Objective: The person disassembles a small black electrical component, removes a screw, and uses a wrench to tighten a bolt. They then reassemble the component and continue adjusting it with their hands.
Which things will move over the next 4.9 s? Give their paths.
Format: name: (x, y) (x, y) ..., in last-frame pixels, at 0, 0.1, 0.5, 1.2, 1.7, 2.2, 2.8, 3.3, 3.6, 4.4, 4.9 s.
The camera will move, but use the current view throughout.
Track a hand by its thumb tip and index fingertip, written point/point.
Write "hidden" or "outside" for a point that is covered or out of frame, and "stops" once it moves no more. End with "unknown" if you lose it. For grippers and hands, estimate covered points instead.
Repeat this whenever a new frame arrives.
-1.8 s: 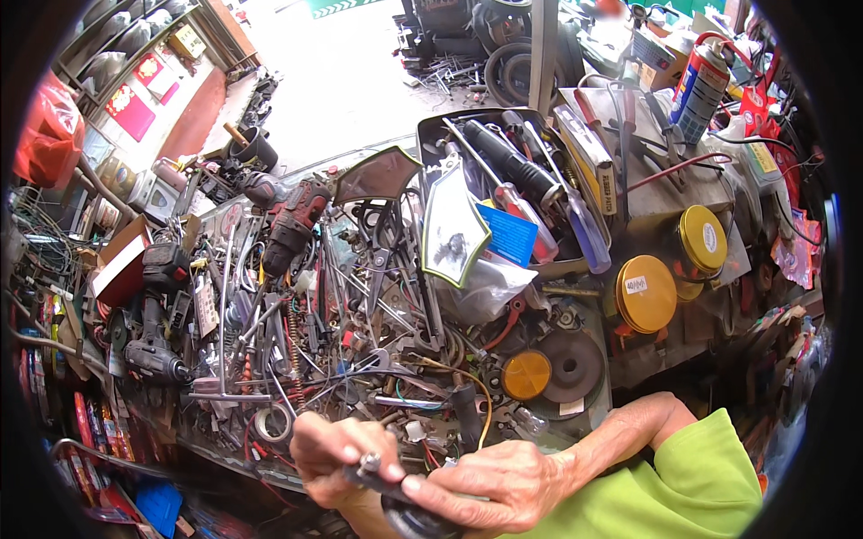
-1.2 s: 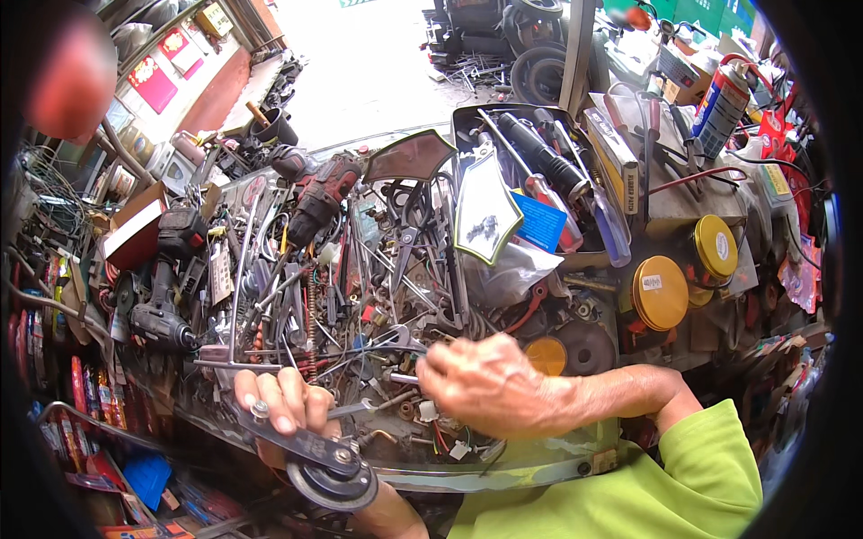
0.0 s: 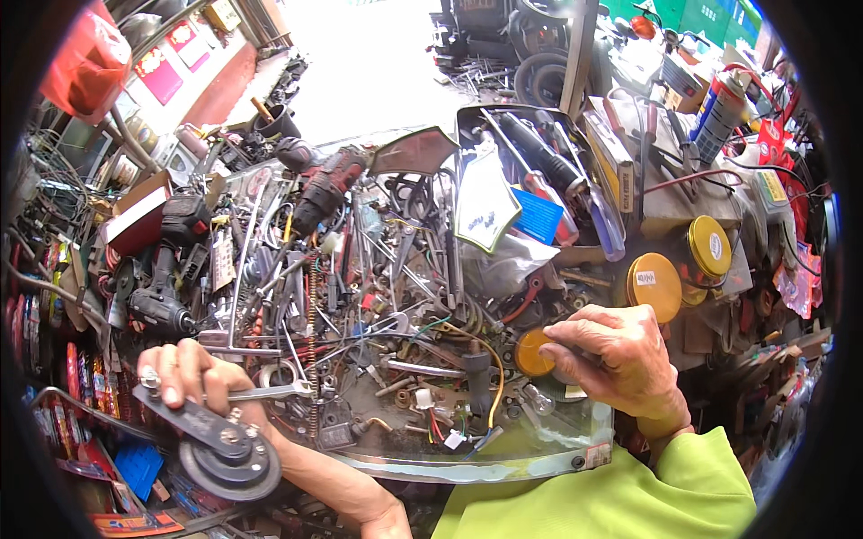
black disc horn with bracket: (220, 455) (194, 458) (231, 422) (512, 460) (519, 477) (512, 486) (507, 473) (404, 470) (385, 453) (365, 453) (370, 454)
small silver open-end wrench: (267, 392) (246, 389) (282, 379) hidden hidden hidden hidden hidden hidden hidden hidden
green-edged white plastic cover: (484, 199) (484, 199) (484, 199) (479, 194) (476, 173) (389, 211) (361, 268) (393, 264) stops
clear plastic zip bag: (510, 264) (510, 264) (510, 264) (510, 264) (510, 264) (510, 264) (510, 264) (510, 264) (510, 264) (510, 264) (477, 246)
long metal stapler-like tool: (452, 267) (452, 267) (452, 267) (452, 267) (452, 267) (452, 267) (452, 267) hidden hidden (392, 260) (420, 283)
left hand: (156, 394)/(156, 389) (126, 392)/(131, 392) (174, 362)/(173, 353) (530, 419)/(543, 377) (545, 442)/(560, 407) (526, 463)/(547, 429) (513, 452)/(533, 419) (344, 419)/(343, 380) (327, 402)/(316, 359) (289, 403)/(289, 359) (303, 404)/(298, 364)
right hand: (551, 353)/(553, 337) (523, 344)/(530, 326) (468, 280)/(466, 263) (507, 247)/(481, 206) (504, 220)/(491, 185) (446, 288)/(422, 239) (388, 333)/(367, 297) (452, 294)/(455, 284) (439, 287)/(441, 277) (372, 339)/(365, 300) (495, 274)/(492, 246)

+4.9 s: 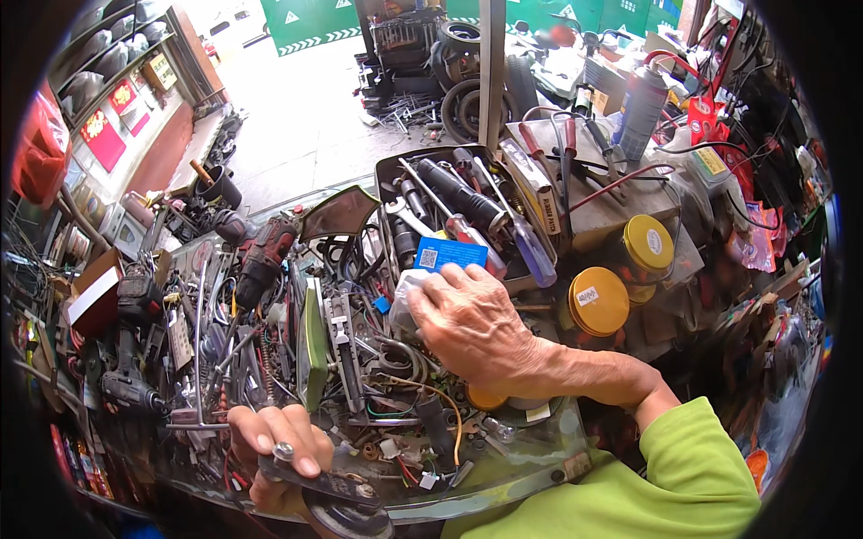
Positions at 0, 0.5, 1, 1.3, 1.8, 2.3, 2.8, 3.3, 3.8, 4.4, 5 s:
black disc horn with bracket: (340, 509) (335, 504) (341, 493) (334, 465) (340, 451) hidden hidden hidden (361, 420) (382, 440) (380, 429)
silver combination wrench: hidden hidden hidden hidden hidden hidden hidden hidden (392, 389) (417, 391) (458, 366)
clear plastic zip bag: (409, 299) (437, 267) (460, 283) stops
left hand: (270, 473)/(259, 439) (262, 475)/(253, 440) (273, 451)/(263, 422) (266, 434)/(258, 389) (280, 418)/(280, 382) (288, 385)/(292, 352) (274, 390)/(284, 363) (290, 382)/(297, 358) (338, 387)/(338, 381) (365, 416)/(359, 376) (369, 413)/(362, 388)
right hand: (432, 322)/(424, 296) (459, 279)/(454, 261) (390, 337)/(387, 322) (378, 338)/(378, 334) (399, 318)/(395, 309) (368, 327)/(360, 318) (363, 334)/(358, 326) (367, 372)/(326, 330) (374, 405)/(361, 384) (390, 399)/(375, 368) (396, 419)/(386, 392)

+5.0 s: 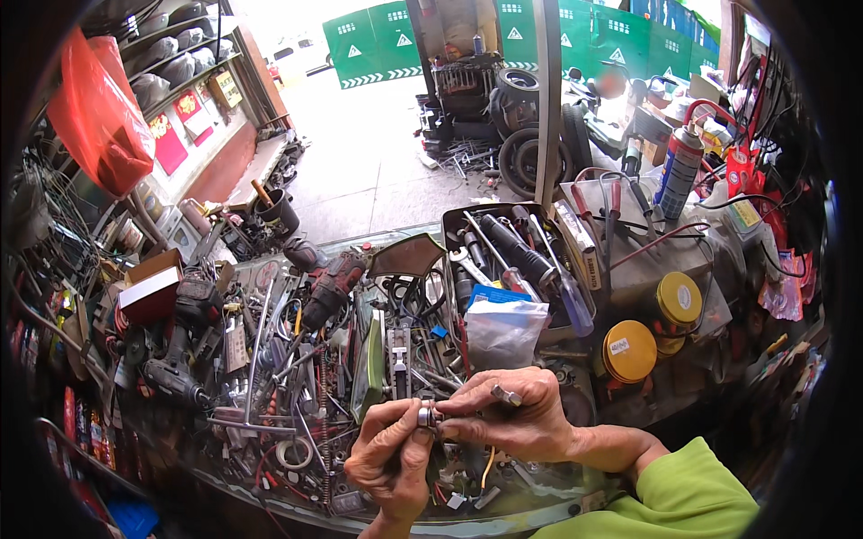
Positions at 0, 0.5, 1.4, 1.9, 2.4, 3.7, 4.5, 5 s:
black disc horn with bracket: (429, 442) (430, 443) (421, 457) (383, 439) (353, 403) (409, 434) (422, 443) (416, 441)
small silver open-end wrench: hidden hidden hidden hidden (388, 376) (461, 425) (467, 435) (460, 433)
silver combination wrench: (503, 395) (498, 402) (502, 420) (470, 438) (438, 398) (523, 365) (463, 387) (468, 378)
left hand: (421, 429)/(419, 406) (427, 425)/(414, 412) (447, 437)/(431, 418) (365, 423)/(346, 400) (325, 370)/(305, 331) (393, 420)/(378, 382) (415, 424)/(407, 395) (407, 422)/(396, 388)
right hand: (444, 435)/(441, 410) (447, 429)/(436, 400) (453, 431)/(440, 401) (434, 443)/(420, 428) (423, 397)/(418, 392) (480, 373)/(482, 352) (473, 385)/(473, 373) (481, 386)/(478, 356)

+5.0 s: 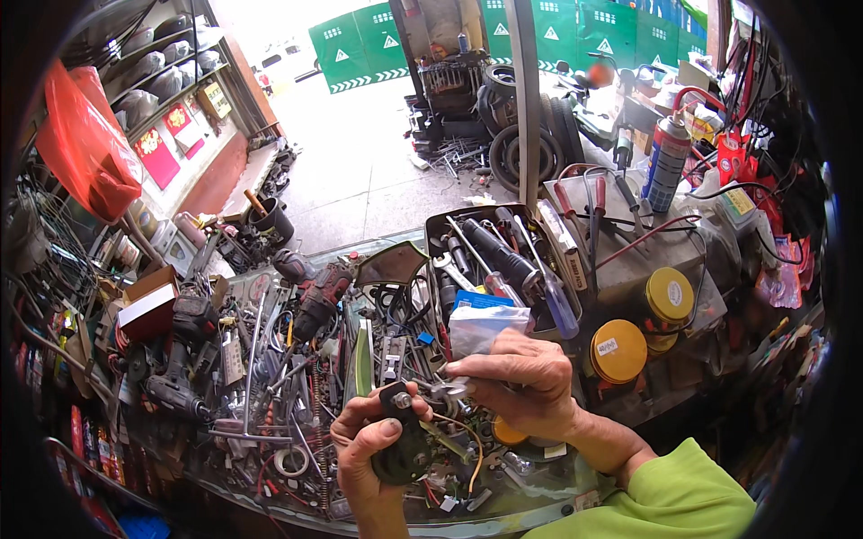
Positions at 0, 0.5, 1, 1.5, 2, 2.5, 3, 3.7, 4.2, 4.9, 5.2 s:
black disc horn with bracket: (401, 447) (399, 448) (401, 448) (408, 452) (413, 455) (424, 457) (382, 458) hidden hidden (424, 469) (426, 467)
silver combination wrench: (448, 387) (444, 362) (450, 400) (442, 394) (451, 395) (452, 414) (414, 461) hidden hidden (447, 410) (450, 396)
left hand: (391, 429)/(380, 397) (389, 430)/(375, 394) (394, 434)/(385, 402) (400, 433)/(394, 403) (409, 440)/(409, 410) (415, 436)/(407, 412) (386, 438)/(364, 423) (449, 445)/(435, 424) (472, 441)/(457, 421) (424, 458)/(404, 423) (420, 455)/(412, 422)
right hand: (462, 394)/(455, 365) (465, 401)/(446, 344) (468, 397)/(440, 365) (455, 404)/(433, 362) (463, 405)/(433, 373) (468, 429)/(442, 381) (464, 521)/(437, 506) (383, 457)/(425, 411) (357, 404)/(417, 397) (410, 263)/(418, 318) (389, 269)/(398, 306)

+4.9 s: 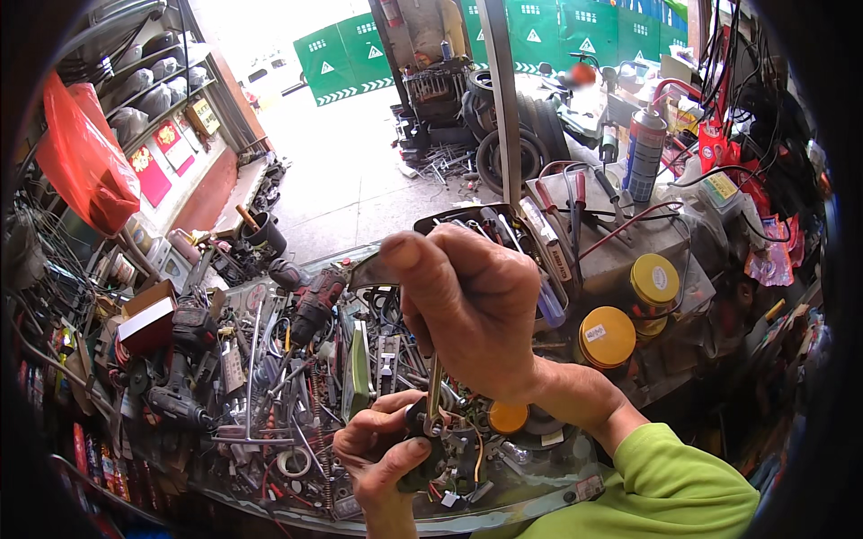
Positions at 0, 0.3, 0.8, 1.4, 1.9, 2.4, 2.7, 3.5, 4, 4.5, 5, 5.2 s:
black disc horn with bracket: (421, 455) (423, 454) (438, 456) (443, 455) (404, 430) (383, 432) (399, 426) (437, 368) (482, 368) (474, 370) (488, 373) (477, 379)
small silver open-end wrench: hidden hidden (482, 458) (487, 458) (461, 436) (439, 432) (442, 415) (428, 394) (431, 399) (423, 411) (432, 427) (421, 426)
silver combination wrench: (434, 384) (438, 375) (447, 368) (439, 394) (445, 392) (494, 426) hidden hidden hidden hidden hidden hidden
left hand: (420, 445)/(399, 411) (417, 443)/(407, 410) (427, 436)/(428, 409) (427, 445)/(428, 422) (376, 405)/(369, 380) (345, 394)/(361, 370) (356, 385)/(355, 377) (417, 373)/(402, 371) (432, 394)/(418, 385) (448, 396)/(420, 377) (461, 374)/(457, 368) (449, 378)/(450, 378)
right hand: (392, 249)/(403, 302) (375, 258)/(386, 294) (384, 268)/(408, 286) (405, 370)/(419, 360) (470, 410)/(483, 398) (495, 455)/(494, 436) (489, 433)/(470, 367) (437, 408)/(420, 385) (462, 382)/(449, 360) (468, 396)/(464, 376) (474, 390)/(486, 364) (468, 402)/(484, 380)

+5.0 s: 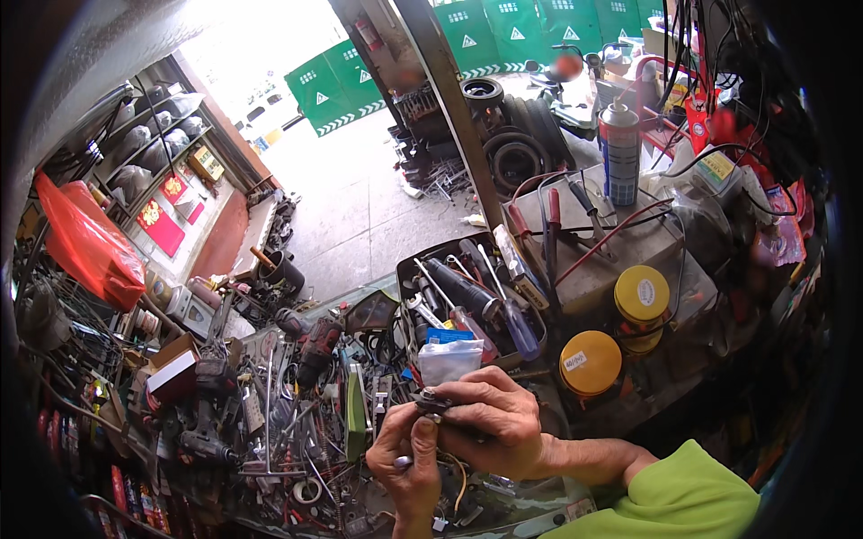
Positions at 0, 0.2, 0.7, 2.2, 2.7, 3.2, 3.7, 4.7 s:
black disc horn with bracket: (452, 415) (442, 421) (438, 429) (454, 435) (449, 437) (453, 419) (441, 422) (455, 419)
small silver open-end wrench: (403, 464) (394, 462) (387, 476) (376, 484) (370, 483) (384, 460) (376, 461) (384, 462)
left hand: (427, 417)/(427, 410) (416, 421)/(421, 420) (428, 442)/(417, 424) (418, 441)/(401, 434) (401, 443)/(389, 433) (420, 424)/(410, 410) (411, 425)/(400, 415) (425, 425)/(409, 419)
right hand: (439, 432)/(442, 411) (434, 442)/(443, 424) (432, 450)/(436, 429) (439, 442)/(421, 409) (429, 449)/(417, 412) (437, 420)/(424, 394) (431, 421)/(419, 400) (437, 433)/(431, 400)

